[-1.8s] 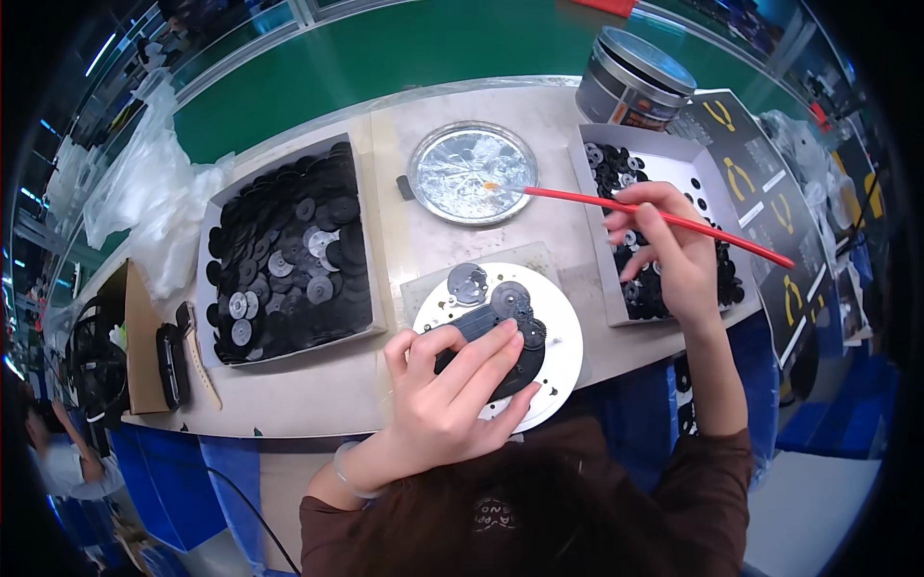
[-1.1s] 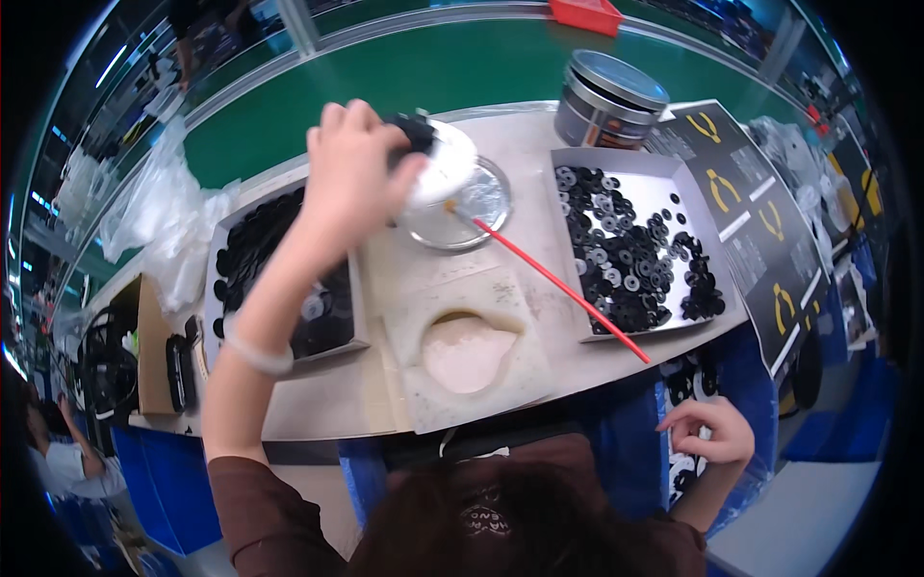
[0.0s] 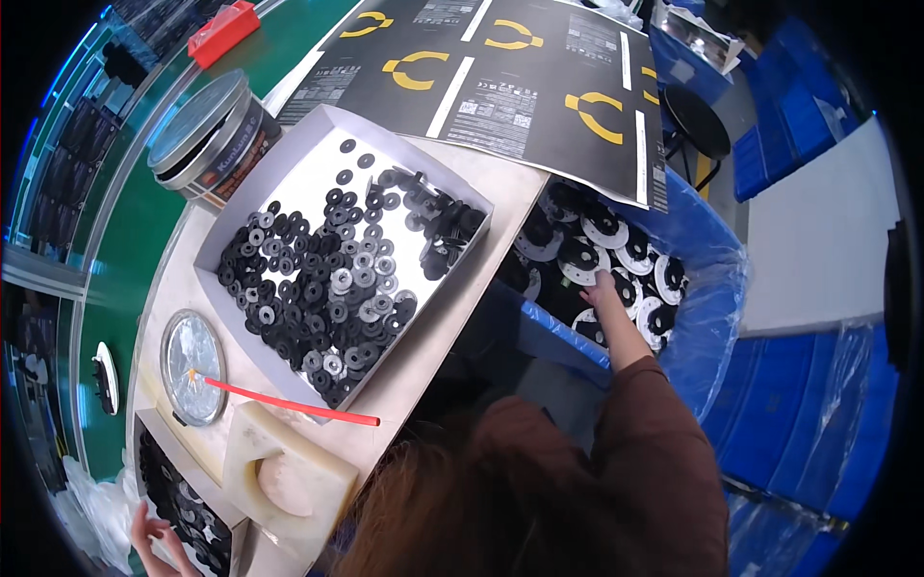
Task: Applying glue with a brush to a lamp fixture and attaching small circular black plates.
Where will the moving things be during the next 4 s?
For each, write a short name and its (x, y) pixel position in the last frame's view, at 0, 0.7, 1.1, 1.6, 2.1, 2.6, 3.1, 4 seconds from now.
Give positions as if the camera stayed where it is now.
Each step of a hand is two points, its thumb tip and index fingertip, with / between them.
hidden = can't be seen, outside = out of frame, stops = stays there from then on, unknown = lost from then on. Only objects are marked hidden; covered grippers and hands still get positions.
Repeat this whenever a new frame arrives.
white round lamp fixture: (583, 263) (654, 264) (269, 519) (293, 493) stops
left hand: (167, 524)/(142, 503) (227, 536)/(200, 517) (305, 541)/(262, 539) (326, 515)/(294, 510) (325, 494)/(294, 488) (329, 495)/(301, 496) stops
right hand: (590, 269)/(590, 272) (734, 234)/(698, 189) (288, 485)/(235, 444) (329, 453)/(302, 434) (195, 488)/(181, 472) (192, 472)/(188, 458) (183, 497)/(181, 480) (181, 506)/(180, 498)

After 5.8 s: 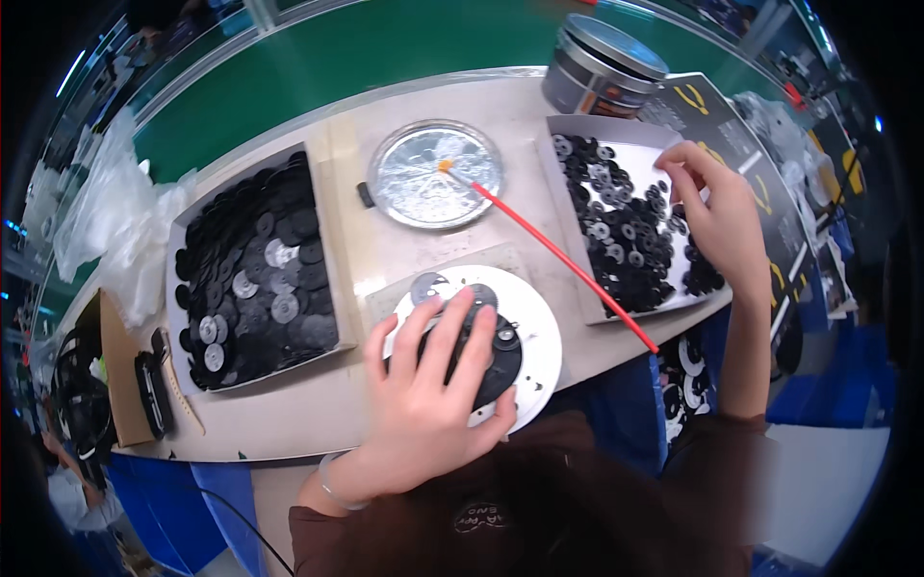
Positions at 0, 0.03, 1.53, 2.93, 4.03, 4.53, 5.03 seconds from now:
red-handled glue brush: (557, 252) (557, 252) (557, 252) (557, 252) (552, 250) (641, 175) (593, 130)
small black circular plate: (672, 168) (672, 168) (518, 327) (507, 318) (512, 334) stops
left hand: (492, 390)/(486, 316) (491, 390)/(487, 317) (496, 387)/(505, 339) (499, 389)/(506, 345) (500, 390)/(505, 341) stops
right hand: (661, 179)/(660, 192) (681, 180)/(678, 183) (525, 311)/(547, 320) (507, 306)/(528, 308) (583, 259)/(553, 256) (606, 175)/(604, 167) (552, 134)/(549, 131)

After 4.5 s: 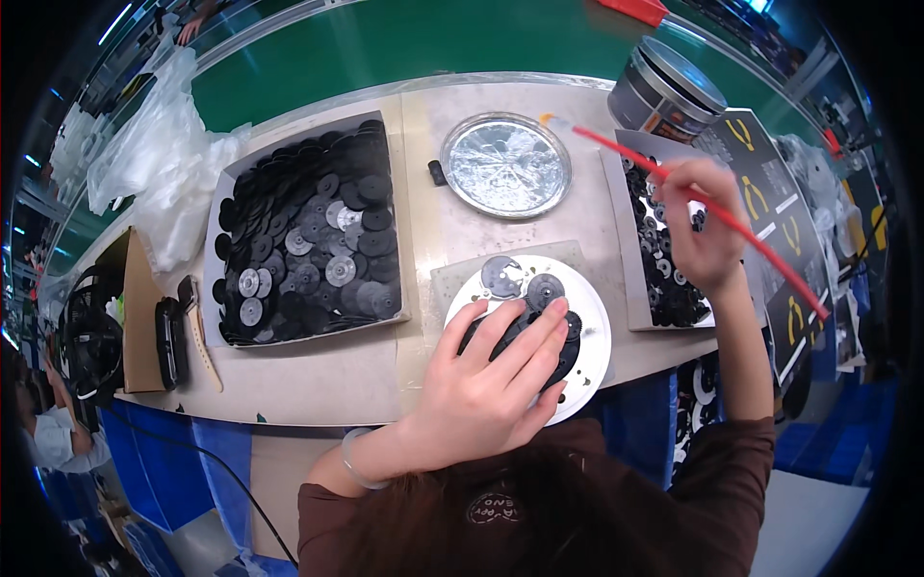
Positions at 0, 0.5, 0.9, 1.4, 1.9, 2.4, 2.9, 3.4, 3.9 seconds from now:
red-handled glue brush: (696, 195) (656, 148) (662, 155) (659, 138) (728, 340) (718, 311) (718, 326) (741, 289) (615, 210)
white round lamp fixture: (528, 339) (529, 340) (530, 341) (526, 339) (511, 347) (501, 352) (499, 353) (504, 351) (509, 337)
right hand: (663, 190)/(664, 183) (619, 145)/(616, 142) (640, 147)/(628, 144) (688, 125)/(673, 126) (756, 357)/(744, 342) (750, 314)/(734, 310) (749, 333)/(729, 327) (777, 289)/(760, 282) (738, 227)/(715, 215)

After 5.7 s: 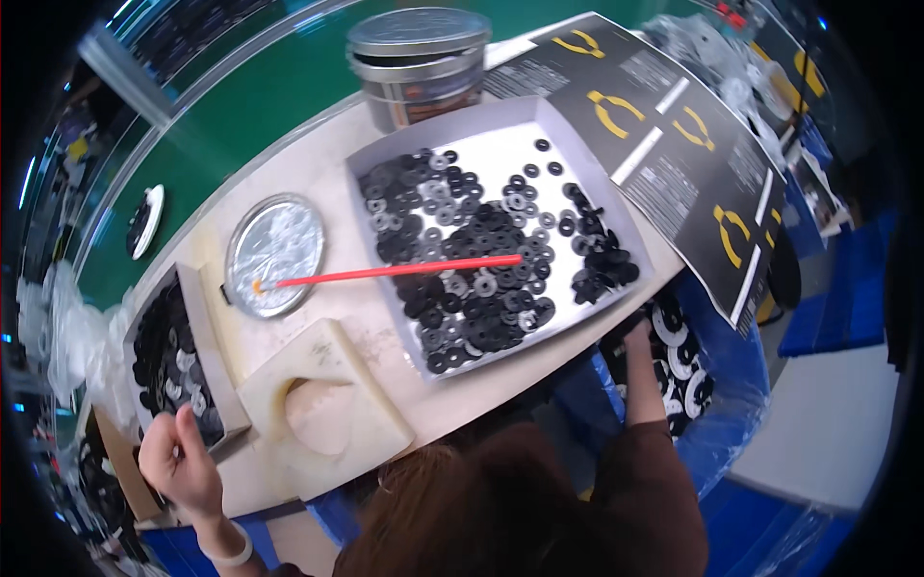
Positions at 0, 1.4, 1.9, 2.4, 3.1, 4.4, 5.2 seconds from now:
larger black circular plate: hidden hidden hidden hidden (182, 354) (312, 382) (308, 382)
left hand: (174, 408)/(179, 449) (368, 440)/(332, 427) (369, 436)/(335, 426) (375, 433)/(339, 425) (373, 443)/(329, 430) (352, 449)/(314, 401) (343, 444)/(309, 406)
right hand: (619, 300)/(618, 289) (375, 362)/(345, 336) (220, 361)/(212, 346) (236, 350)/(223, 334) (175, 348)/(187, 344) (422, 230)/(442, 258) (576, 304)/(554, 286)

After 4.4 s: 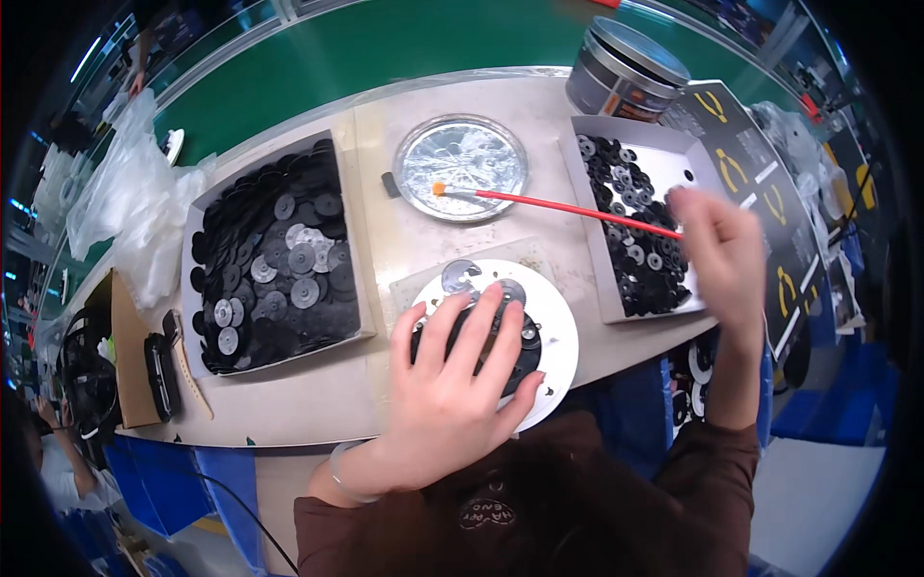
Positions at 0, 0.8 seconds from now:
right hand: (679, 201)/(669, 226) (697, 303)/(686, 284)

